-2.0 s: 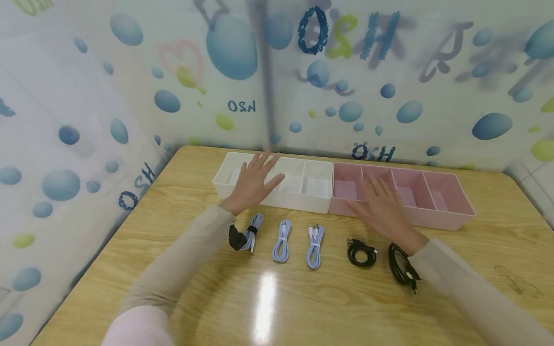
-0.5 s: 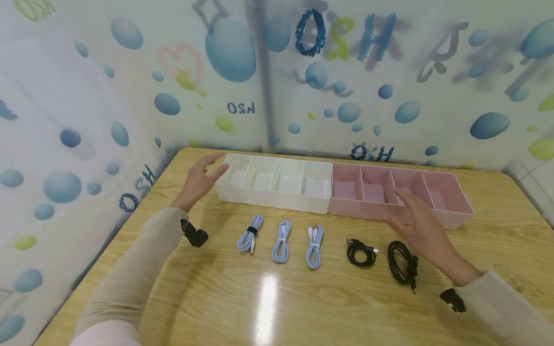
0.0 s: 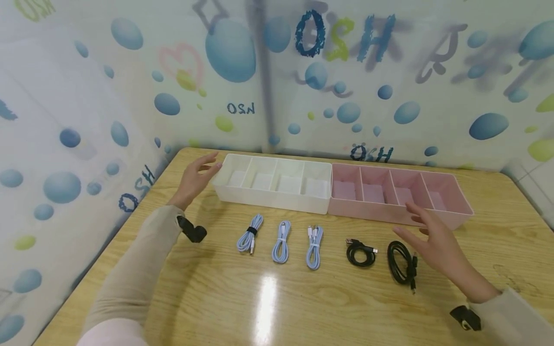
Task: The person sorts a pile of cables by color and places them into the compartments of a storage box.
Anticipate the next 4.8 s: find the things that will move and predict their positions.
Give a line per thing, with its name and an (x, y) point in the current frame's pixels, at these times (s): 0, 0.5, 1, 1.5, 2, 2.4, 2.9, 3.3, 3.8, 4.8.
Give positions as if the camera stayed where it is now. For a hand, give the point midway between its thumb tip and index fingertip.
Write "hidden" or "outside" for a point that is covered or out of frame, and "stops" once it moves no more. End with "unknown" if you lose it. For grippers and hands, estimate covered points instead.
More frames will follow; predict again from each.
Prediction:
right hand: (396, 215) (406, 227) (410, 239) (414, 248) (413, 254) (411, 255) (411, 254) (409, 254) (405, 252) (400, 253)

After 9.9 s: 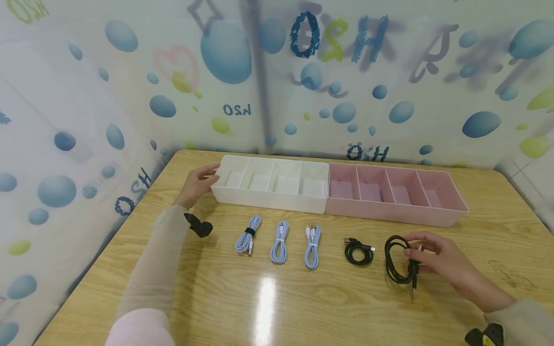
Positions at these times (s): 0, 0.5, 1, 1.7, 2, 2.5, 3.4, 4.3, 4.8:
large coiled black cable: (402, 260) (402, 251) (398, 245) (394, 224) (391, 215) (389, 200) (383, 191) (380, 182) (375, 182)
right hand: (398, 245) (401, 235) (397, 230) (393, 207) (390, 199) (387, 185) (382, 176) (380, 167) (376, 167)

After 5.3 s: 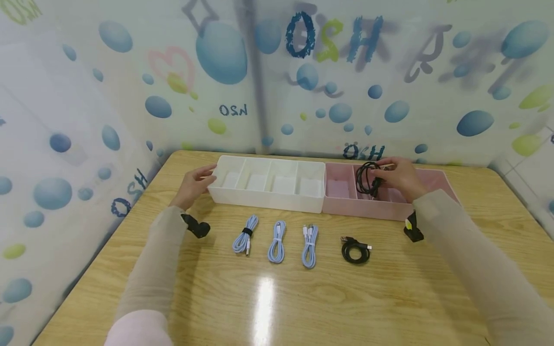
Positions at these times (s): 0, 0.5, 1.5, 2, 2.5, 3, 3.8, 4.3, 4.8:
right hand: (370, 167) (368, 170) (363, 170) (361, 172) (359, 173) (359, 174) (359, 174) (362, 176) (364, 173)

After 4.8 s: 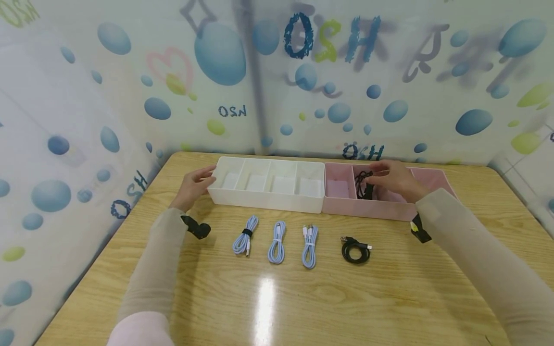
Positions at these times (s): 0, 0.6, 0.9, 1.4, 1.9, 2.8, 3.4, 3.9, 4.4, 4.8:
right hand: (364, 173) (366, 169) (366, 169) (362, 180) (363, 194) (358, 225) (355, 234) (355, 234) (354, 237) (352, 239)

